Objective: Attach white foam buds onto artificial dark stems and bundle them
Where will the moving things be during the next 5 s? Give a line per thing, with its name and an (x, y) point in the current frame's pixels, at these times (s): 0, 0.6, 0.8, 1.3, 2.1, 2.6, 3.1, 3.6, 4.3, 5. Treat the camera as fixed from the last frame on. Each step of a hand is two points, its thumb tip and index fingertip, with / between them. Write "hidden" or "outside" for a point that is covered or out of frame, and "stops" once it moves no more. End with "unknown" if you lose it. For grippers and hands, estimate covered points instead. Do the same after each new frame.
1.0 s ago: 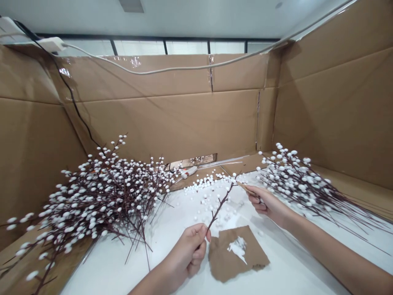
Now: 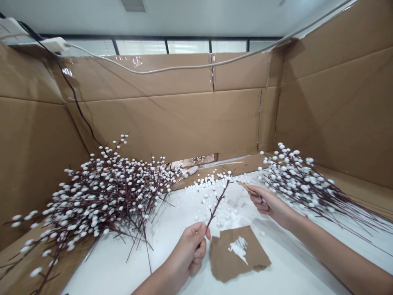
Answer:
dark stem with white buds: (216, 208) (219, 206) (218, 207) (227, 209) (225, 207) (225, 208) (228, 212) (228, 212) (226, 209) (224, 207)
wooden glue stick: (246, 188) (254, 183) (249, 188) (251, 192) (250, 192) (255, 183) (260, 182) stops
left hand: (210, 223)/(207, 238) (209, 224)/(205, 240) (210, 224)/(208, 240) (215, 226)/(214, 245) (212, 225)/(213, 243) (212, 226)/(213, 245) (215, 227)/(214, 247) (215, 227)/(215, 247) (214, 225)/(214, 243) (212, 223)/(212, 241)
right hand: (247, 185)/(257, 196) (253, 181)/(260, 190) (249, 186)/(257, 195) (247, 188)/(255, 197) (246, 187)/(255, 197) (254, 181)/(261, 190) (258, 180)/(262, 186) (259, 182)/(263, 186) stops

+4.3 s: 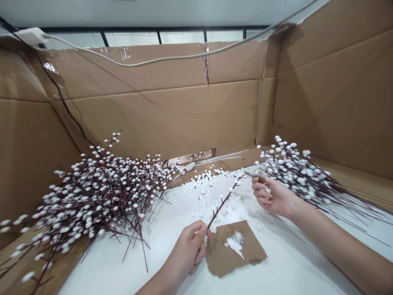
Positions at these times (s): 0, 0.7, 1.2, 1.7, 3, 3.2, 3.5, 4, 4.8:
dark stem with white buds: (222, 205) (219, 203) (221, 206) (222, 207) (222, 206) (222, 206) (221, 205) (214, 198) (207, 203)
wooden glue stick: (255, 177) (254, 176) (255, 175) (255, 176) (254, 176) (254, 176) (252, 178) (241, 201) (249, 242)
right hand: (254, 178)/(259, 181) (255, 178)/(259, 180) (256, 178)/(260, 180) (256, 179)/(260, 181) (256, 179)/(260, 181) (255, 179)/(259, 182) (252, 180)/(258, 183) (242, 197)/(255, 204) (246, 208)/(266, 219)

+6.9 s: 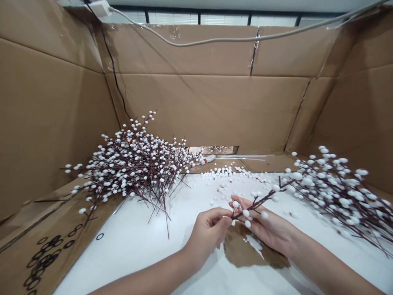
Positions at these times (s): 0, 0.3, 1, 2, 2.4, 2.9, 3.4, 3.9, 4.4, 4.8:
dark stem with white buds: (258, 204) (265, 213) (258, 209) (257, 213) (258, 214) (258, 214) (260, 216) (250, 215) (251, 207) (234, 201)
left hand: (234, 216)/(235, 220) (237, 220)/(236, 232) (234, 219)/(231, 230) (235, 220)/(235, 232) (233, 220)/(237, 232) (234, 220)/(239, 237) (233, 220)/(234, 241) (226, 211)/(228, 233) (247, 239)/(242, 210) (233, 209)/(228, 197)
right hand: (239, 211)/(235, 198) (239, 204)/(237, 198) (234, 214)/(233, 205) (234, 218)/(231, 207) (235, 219)/(232, 209) (234, 220)/(232, 213) (235, 222)/(232, 215) (233, 217)/(229, 212) (233, 215)/(230, 220) (246, 197)/(237, 204)

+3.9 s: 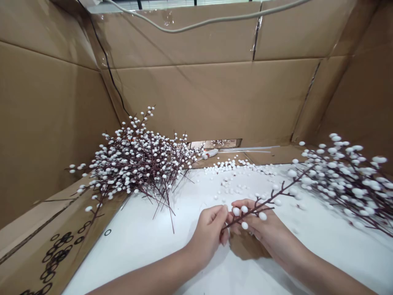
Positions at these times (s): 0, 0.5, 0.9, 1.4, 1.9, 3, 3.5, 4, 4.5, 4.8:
dark stem with white buds: (255, 209) (256, 200) (238, 196) (218, 203) (224, 205) (235, 213) (237, 215) stops
white foam bud: hidden hidden (266, 204) (263, 212) (269, 205) (264, 213) (265, 213) (266, 216) stops
left hand: (229, 205)/(233, 228) (252, 233)/(247, 204) (237, 203)/(232, 192) (228, 190)/(223, 198) (229, 196)/(224, 198) (241, 210)/(237, 215) (241, 213)/(240, 220) (242, 213)/(241, 221) stops
right hand: (237, 212)/(233, 206) (237, 209)/(235, 214) (251, 190)/(242, 198) (251, 200)/(243, 191) (251, 193)/(246, 206) (245, 205)/(238, 204) (245, 208)/(242, 208) (246, 209)/(245, 211) stops

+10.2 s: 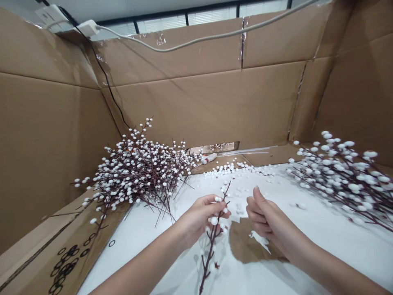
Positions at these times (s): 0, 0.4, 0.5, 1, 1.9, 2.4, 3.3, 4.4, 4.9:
dark stem with white buds: (213, 238) (214, 240) (214, 240) (220, 243) (222, 244) (222, 245) (226, 244) (223, 245) (214, 242)
white foam bud: hidden hidden hidden (243, 205) (240, 205) (239, 204) (238, 210) (237, 215) (235, 213)
left hand: (231, 202)/(225, 207) (231, 203)/(226, 208) (231, 203)/(227, 209) (233, 207)/(236, 215) (230, 206)/(235, 213) (231, 205)/(235, 213) (237, 210)/(232, 216) (237, 212)/(228, 221) (225, 203)/(230, 205)
right hand: (250, 186)/(260, 213) (249, 192)/(259, 210) (246, 193)/(258, 209) (238, 208)/(237, 207) (238, 199)/(232, 210) (239, 199)/(235, 200) (238, 207)/(234, 207) (233, 213)/(231, 213) (234, 213)/(231, 210)

